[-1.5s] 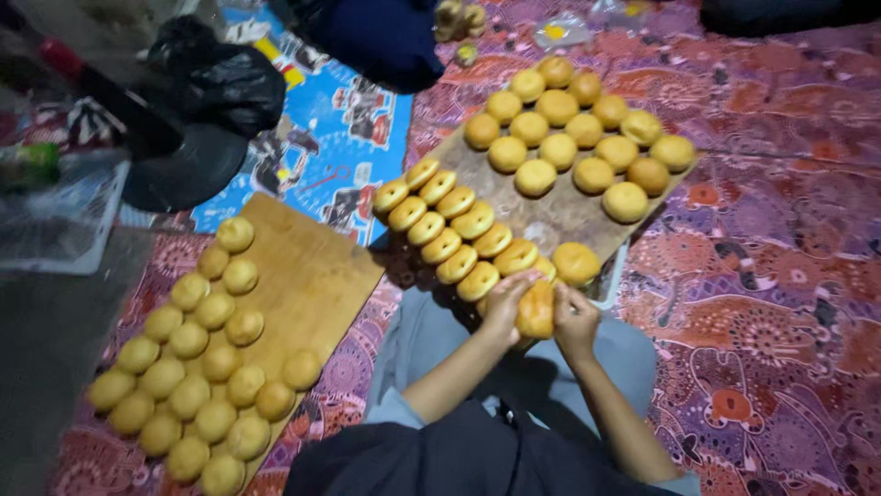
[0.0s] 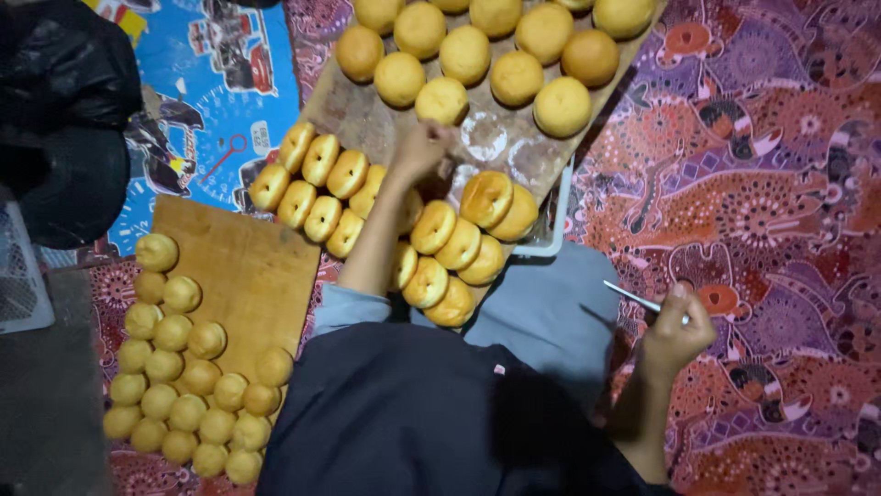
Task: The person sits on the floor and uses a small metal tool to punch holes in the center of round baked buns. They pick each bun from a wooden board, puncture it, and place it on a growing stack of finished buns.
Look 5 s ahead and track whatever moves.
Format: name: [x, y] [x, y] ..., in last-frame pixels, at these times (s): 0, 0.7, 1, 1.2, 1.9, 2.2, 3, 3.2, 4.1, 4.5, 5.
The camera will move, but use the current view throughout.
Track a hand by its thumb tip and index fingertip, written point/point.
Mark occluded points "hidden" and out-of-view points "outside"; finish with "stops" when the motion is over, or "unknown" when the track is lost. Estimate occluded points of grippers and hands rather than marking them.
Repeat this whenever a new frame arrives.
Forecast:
small metal punching tool: [644, 302] [515, 310] [460, 330] hidden hidden hidden hidden hidden [651, 288] [530, 293] [502, 317]
yellow round bun: [442, 102] [441, 236] [426, 290] [433, 311] [469, 309] [460, 302] [470, 288] [483, 283] [448, 191] stops
yellow round bun: [399, 79] [399, 79] [399, 79] [399, 79] [399, 79] [399, 79] [399, 79] [399, 79] [403, 83] [432, 221] [428, 349]
left hand: [456, 136]/[445, 143] [415, 224]/[433, 201] [403, 284]/[419, 260] [431, 299]/[443, 279] [456, 287]/[465, 274] [451, 281]/[462, 269] [465, 293]/[468, 257] [493, 320]/[476, 248] [401, 82]/[383, 92] [418, 207]/[431, 178] [438, 320]/[443, 289]
right hand: [682, 287]/[657, 302] [523, 321]/[525, 307] [468, 330]/[475, 332] [444, 317]/[459, 323] [478, 290]/[483, 301] [471, 284]/[479, 293] [490, 267]/[498, 282] [510, 265]/[515, 279] [671, 287]/[662, 293] [541, 299]/[541, 293] [458, 346]/[466, 355]

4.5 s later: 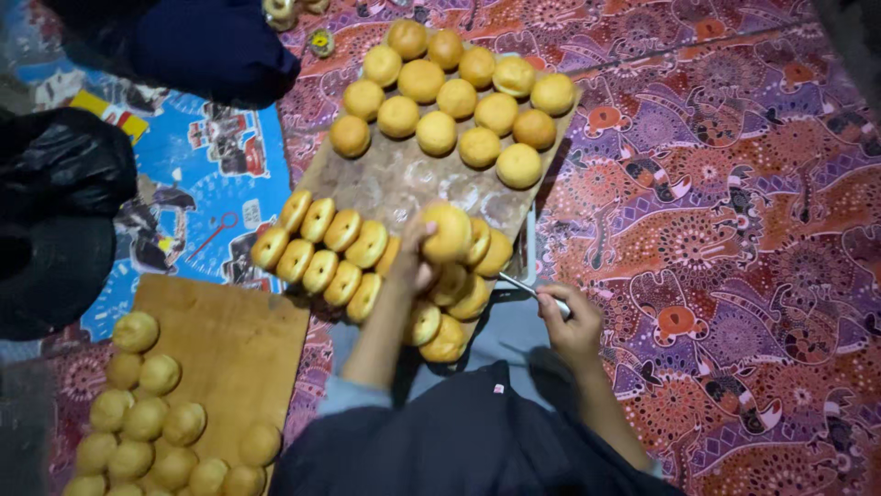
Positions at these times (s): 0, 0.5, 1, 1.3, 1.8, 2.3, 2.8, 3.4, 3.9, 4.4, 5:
small metal punching tool: [531, 291] [510, 309] [487, 329] hidden hidden hidden [609, 264] [530, 267] [466, 302] hidden hidden
yellow round bun: [445, 233] [445, 339] [458, 334] [462, 336] [463, 314] [480, 281] [438, 204] [425, 201] stops
golden-brown round bun: [350, 135] [350, 135] [350, 135] [350, 135] [350, 135] [350, 135] [350, 135] [419, 161] [424, 292] [435, 329] [445, 317]
left hand: [431, 224]/[440, 203] [455, 313]/[456, 290] [456, 306]/[459, 289] [462, 302]/[468, 289] [450, 292]/[455, 280] [494, 316]/[485, 257] [433, 232]/[442, 192] [419, 168]/[398, 142] [416, 276]/[421, 254] [444, 292]/[456, 275] [446, 282]/[450, 269]
right hand: [541, 296]/[540, 290] [474, 334]/[481, 342] [492, 314]/[497, 326] [487, 302]/[490, 318] [490, 287]/[492, 296] [503, 257]/[505, 265] [638, 245]/[623, 258] [544, 263]/[545, 263] [474, 305]/[481, 308] [467, 304]/[476, 316] [468, 277]/[476, 287]

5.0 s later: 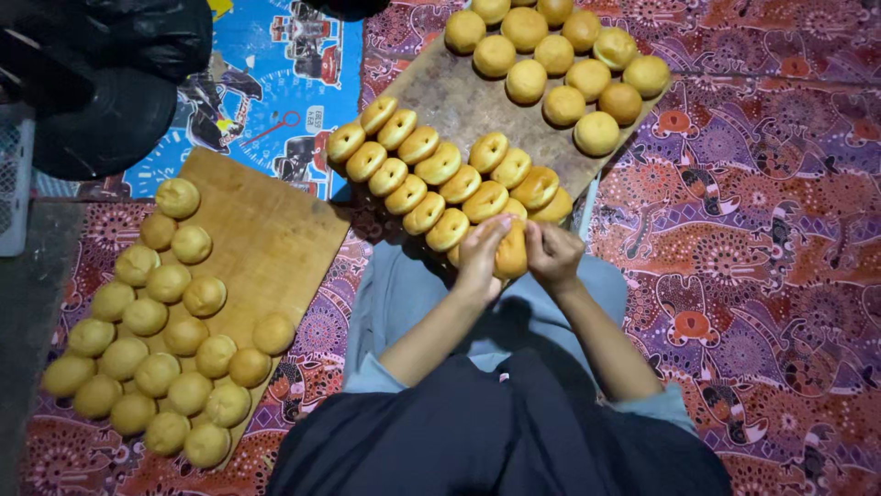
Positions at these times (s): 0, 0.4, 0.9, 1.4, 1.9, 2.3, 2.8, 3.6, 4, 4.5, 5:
small metal punching tool: hidden hidden [594, 221] [683, 279] [669, 286] [599, 250] [543, 269] hidden hidden hidden hidden
golden-brown round bun: [508, 249] [506, 242] [497, 140] [494, 118] [472, 128] stops
yellow round bun: [596, 134] [596, 134] [596, 134] [596, 134] [619, 149] [546, 219] [516, 257] [507, 266] [502, 254] [514, 244] [536, 232]
left hand: [506, 224]/[510, 214] [494, 219]/[500, 210] [483, 173]/[485, 126] [482, 143]/[488, 112] [621, 164]/[616, 123] [542, 198]/[545, 184] [521, 241]/[528, 224] [512, 232]/[522, 225] [501, 221]/[510, 213] [505, 214]/[514, 208] [538, 266]/[541, 203]
right hand: [531, 222]/[534, 235] [522, 217]/[526, 229] [625, 207]/[616, 213] [719, 273]/[700, 279] [701, 280]/[689, 282] [605, 254]/[612, 253] [548, 261]/[552, 271] [529, 240]/[533, 255] [522, 224]/[526, 237] [530, 219]/[534, 231] [564, 210]/[563, 217]

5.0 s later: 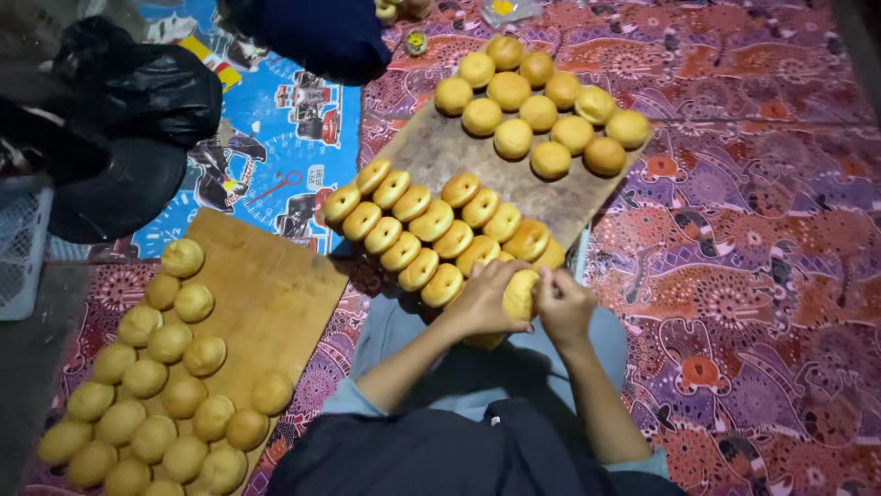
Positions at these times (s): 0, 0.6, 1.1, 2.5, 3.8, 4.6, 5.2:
small metal punching tool: hidden [667, 354] hidden [592, 295] hidden [597, 186] [667, 229]
yellow round bun: [520, 295] [433, 177] [423, 185] stops
golden round bun: [551, 160] [551, 160] [551, 160] [527, 282] [480, 286] [420, 150] [411, 158]
left hand: [526, 328]/[523, 267] [429, 198]/[443, 166] [495, 176]/[485, 170] [514, 269]/[521, 247] [468, 265]/[474, 258] [425, 176]/[427, 129] [442, 77]/[422, 69]
right hand: [545, 272]/[545, 279] [698, 345]/[683, 353] [678, 339]/[670, 349] [610, 292]/[613, 296] [494, 259]/[504, 272] [619, 163]/[611, 179] [691, 212]/[678, 220]

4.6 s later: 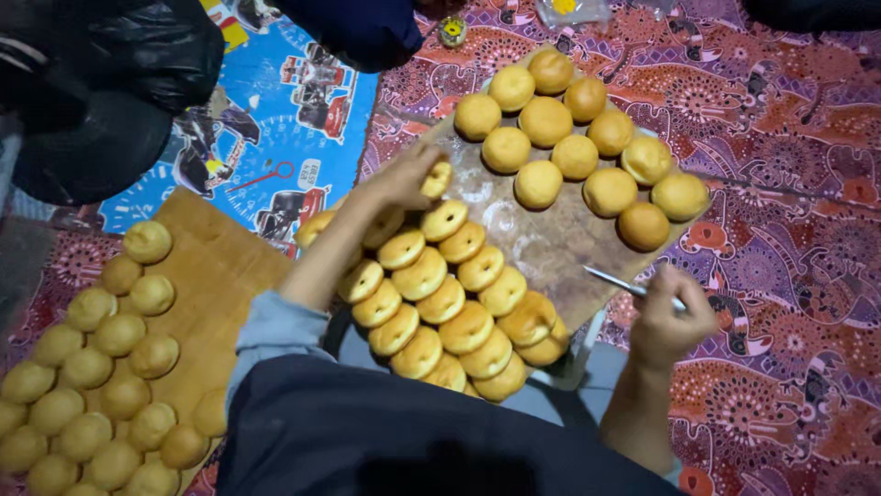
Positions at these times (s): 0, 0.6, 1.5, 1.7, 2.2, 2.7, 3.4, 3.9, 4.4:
small metal punching tool: [632, 287] [700, 332] hidden hidden hidden hidden [530, 288] [672, 325] [676, 353]
golden round bun: [435, 179] [423, 180] [408, 182] stops
golden round bun: [476, 116] [475, 96] [443, 355] [444, 368] [463, 360] [454, 349] [444, 248] [402, 159] [384, 158]
yellow round bun: [537, 183] [537, 183] [537, 183] [537, 183] [537, 183] [537, 183] [537, 183] [537, 183] [534, 161]
left hand: [435, 208]/[448, 154] [480, 82]/[459, 66] [447, 342]/[450, 319] [452, 356]/[460, 331] [457, 337]/[465, 320] [440, 332]/[445, 313] [440, 281]/[447, 213] [394, 183]/[415, 148] [552, 176]/[521, 163]
right hand: [667, 269]/[651, 282] [734, 322]/[715, 325] [467, 349]/[478, 360] [471, 370]/[479, 379] [487, 345]/[495, 360] [475, 331]/[485, 350] [570, 284]/[559, 277] [712, 322]/[685, 332] [712, 351]/[687, 357]

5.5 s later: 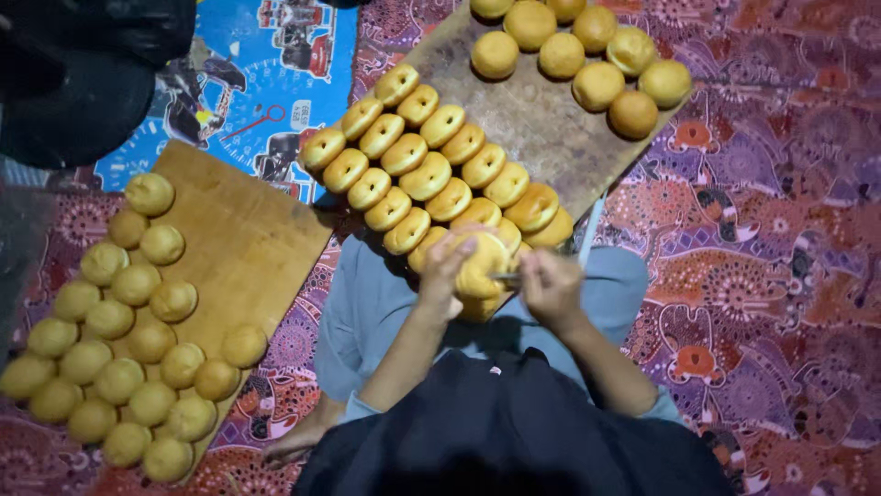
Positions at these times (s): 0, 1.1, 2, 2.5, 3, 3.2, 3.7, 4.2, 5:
small metal punching tool: [509, 277] hidden [738, 272] [667, 245] [545, 247] [538, 250] [522, 257] hidden hidden
yellow round bun: [479, 263] [556, 253] [569, 188] stops
golden round bun: [494, 54] [494, 54] [494, 54] [549, 93] [493, 234] [475, 261] [485, 261] [518, 252] [579, 210]
left hand: [479, 241]/[487, 229] [561, 229]/[563, 221] [560, 121]/[554, 114] [550, 94]/[530, 73] [473, 213]/[482, 197] [475, 240]/[480, 226] [471, 231]/[484, 222] [512, 227]/[520, 221] [576, 244]/[586, 185]
right hand: [513, 245]/[518, 262] [590, 226]/[590, 239] [776, 261]/[755, 266] [691, 235]/[685, 242] [557, 248]/[565, 248] [501, 254]/[513, 263] [524, 235]/[525, 246] [550, 227]/[550, 244] [616, 195]/[615, 207]

